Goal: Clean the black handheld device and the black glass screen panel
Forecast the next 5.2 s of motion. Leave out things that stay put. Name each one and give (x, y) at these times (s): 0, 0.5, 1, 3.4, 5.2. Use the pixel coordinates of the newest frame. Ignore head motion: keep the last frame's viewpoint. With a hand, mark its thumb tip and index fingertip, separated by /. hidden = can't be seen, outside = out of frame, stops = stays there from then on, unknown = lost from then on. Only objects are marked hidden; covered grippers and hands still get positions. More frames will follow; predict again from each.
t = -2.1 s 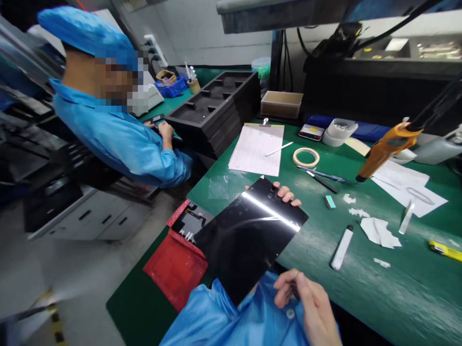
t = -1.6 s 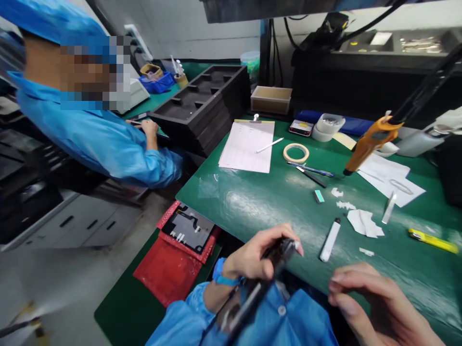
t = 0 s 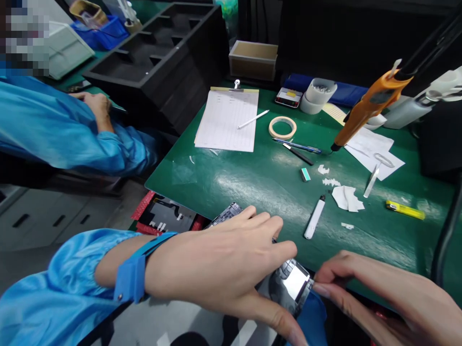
black tablet-sized glass screen panel: (217, 315) (208, 325) (232, 311) (262, 300) outside
left hand: outside/(269, 268) outside/(271, 271) outside/(294, 272) unknown
right hand: (318, 287)/(317, 290) (320, 291)/(321, 291) (319, 276)/(303, 275) (302, 265)/(297, 239) unknown

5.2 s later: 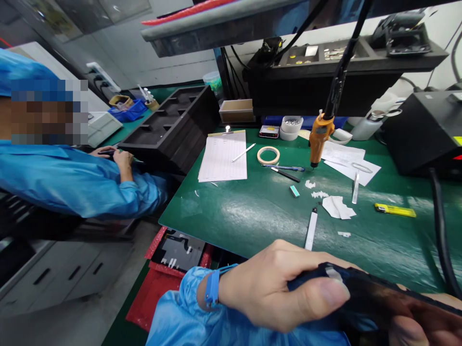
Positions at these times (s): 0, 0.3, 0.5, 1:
black tablet-sized glass screen panel: (379, 312) (380, 306) (382, 303) (355, 298)
left hand: (357, 287)/(365, 278) (351, 288)/(375, 281) (352, 298)/(374, 281) (329, 288)/(353, 278)

